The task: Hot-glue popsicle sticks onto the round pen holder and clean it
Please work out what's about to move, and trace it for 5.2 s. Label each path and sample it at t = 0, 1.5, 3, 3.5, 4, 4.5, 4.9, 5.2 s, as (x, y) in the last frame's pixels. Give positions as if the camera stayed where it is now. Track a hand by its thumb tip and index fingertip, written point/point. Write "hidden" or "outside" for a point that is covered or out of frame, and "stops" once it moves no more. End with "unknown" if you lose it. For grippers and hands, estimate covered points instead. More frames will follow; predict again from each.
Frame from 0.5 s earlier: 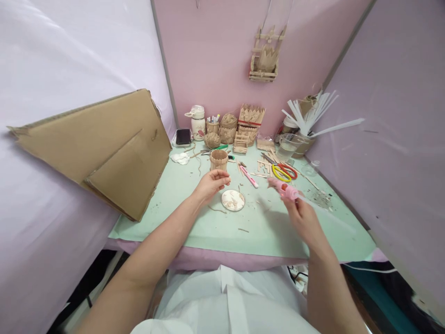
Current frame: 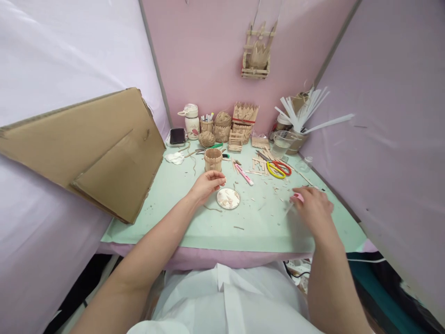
left hand: (228, 180)/(224, 177) (229, 182)/(226, 180) (231, 183)/(227, 181) (229, 183)/(227, 185) stops
right hand: (291, 196)/(290, 192) (230, 181)/(232, 181) (231, 182)/(232, 182) (230, 183)/(233, 183) (232, 183)/(232, 186) stops

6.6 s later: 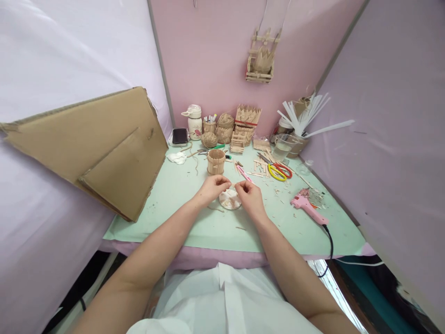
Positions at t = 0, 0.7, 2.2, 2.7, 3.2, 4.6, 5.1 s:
left hand: (233, 184)/(230, 184) (231, 187)/(229, 187) (235, 183)/(232, 184) (233, 184)/(232, 185) (231, 180)/(230, 179) (235, 193)/(239, 192) (238, 194)/(241, 194)
right hand: (236, 185)/(235, 189) (236, 187)/(235, 190) (237, 185)/(236, 188) (236, 188)/(236, 193) (240, 187)/(239, 190) (295, 193)/(295, 194) (306, 211)/(314, 206)

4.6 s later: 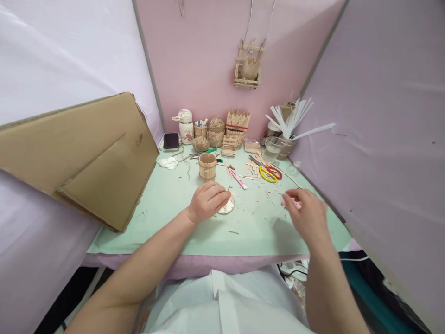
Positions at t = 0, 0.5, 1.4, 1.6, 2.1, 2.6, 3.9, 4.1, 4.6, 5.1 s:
pink hot glue gun: (296, 203) (296, 204) (289, 204) (286, 204) (282, 205) (281, 205) (297, 205) (295, 204) (301, 210) (301, 210)
small cut wooden piece: hidden hidden (239, 201) (239, 202) (241, 204) (240, 205) (225, 182) (222, 180) (218, 176) (218, 176)
left hand: (227, 197)/(230, 196) (230, 198)/(232, 198) (234, 202)/(236, 203) (234, 204)/(237, 204) (235, 205)/(237, 205) (235, 205)/(238, 206) (224, 183)/(222, 184) (223, 180)/(219, 182) (217, 175)/(214, 178) (218, 176)/(216, 178)
right hand: (284, 195)/(285, 196) (297, 212)/(304, 206) (295, 206)/(282, 215) (290, 206)/(281, 218) (286, 208)/(279, 220) (286, 208)/(279, 221) (294, 205)/(300, 206) (294, 202)/(300, 200) (222, 175)/(222, 177) (221, 175)/(220, 178)

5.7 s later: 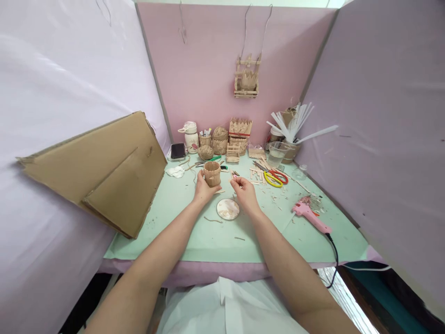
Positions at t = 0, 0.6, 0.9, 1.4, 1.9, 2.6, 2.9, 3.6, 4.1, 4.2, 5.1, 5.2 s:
round popsicle-stick pen holder: (212, 173) (217, 176) (220, 179) (222, 182) (222, 182) (222, 182) (222, 182) (220, 182) (218, 180) (218, 181) (223, 181) (223, 181)
left hand: (221, 187)/(204, 169) (227, 186)/(220, 175) (230, 191)/(225, 176) (229, 193)/(226, 175) (230, 193)/(227, 176) (230, 188)/(226, 175) (229, 188)/(226, 175) (226, 188)/(224, 175) (223, 184)/(222, 174) (224, 184)/(222, 174) (227, 185)/(226, 173) (227, 185)/(225, 174)
right hand: (231, 179)/(231, 183) (230, 182)/(230, 185) (230, 183)/(231, 186) (230, 185)/(230, 188) (230, 186)/(230, 189) (230, 187)/(230, 190) (230, 186)/(230, 189) (231, 185)/(231, 185) (220, 196)/(224, 184) (217, 199)/(221, 183) (218, 195)/(227, 178) (218, 195)/(227, 178)

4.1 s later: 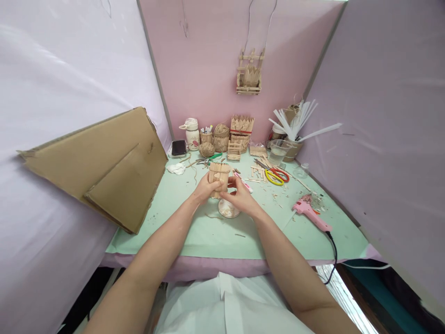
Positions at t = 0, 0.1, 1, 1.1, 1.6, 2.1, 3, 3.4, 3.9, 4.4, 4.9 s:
left hand: (224, 182)/(223, 171) (225, 182)/(223, 172) (228, 183)/(227, 170) (228, 183)/(226, 171) (231, 187)/(228, 174) (229, 187)/(222, 170) (223, 189)/(217, 172) (202, 183)/(203, 176) (213, 183)/(216, 182) (226, 189)/(228, 186) (227, 191)/(230, 191)
right hand: (221, 193)/(224, 181) (218, 196)/(222, 180) (219, 192)/(228, 175) (219, 192)/(228, 175) (219, 191)/(229, 176) (230, 184)/(239, 169) (232, 189)/(230, 189) (233, 201)/(231, 204) (231, 199)/(229, 201) (230, 189)/(232, 185) (229, 191)/(232, 186)

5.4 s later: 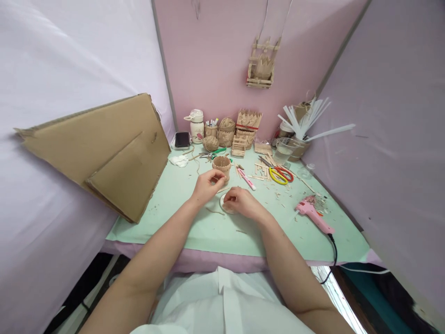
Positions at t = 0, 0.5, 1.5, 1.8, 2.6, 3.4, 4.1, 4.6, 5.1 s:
left hand: (224, 179)/(225, 179) (224, 178)/(223, 177) (231, 187)/(228, 179) (231, 187)/(229, 179) (231, 185)/(227, 182) stops
right hand: (229, 202)/(225, 204) (229, 194)/(227, 198) (232, 182)/(233, 186) (233, 183)/(233, 187) (232, 184)/(232, 187) (242, 200)/(238, 204) (232, 206)/(228, 208) (239, 197)/(235, 197) (233, 203)/(230, 208)

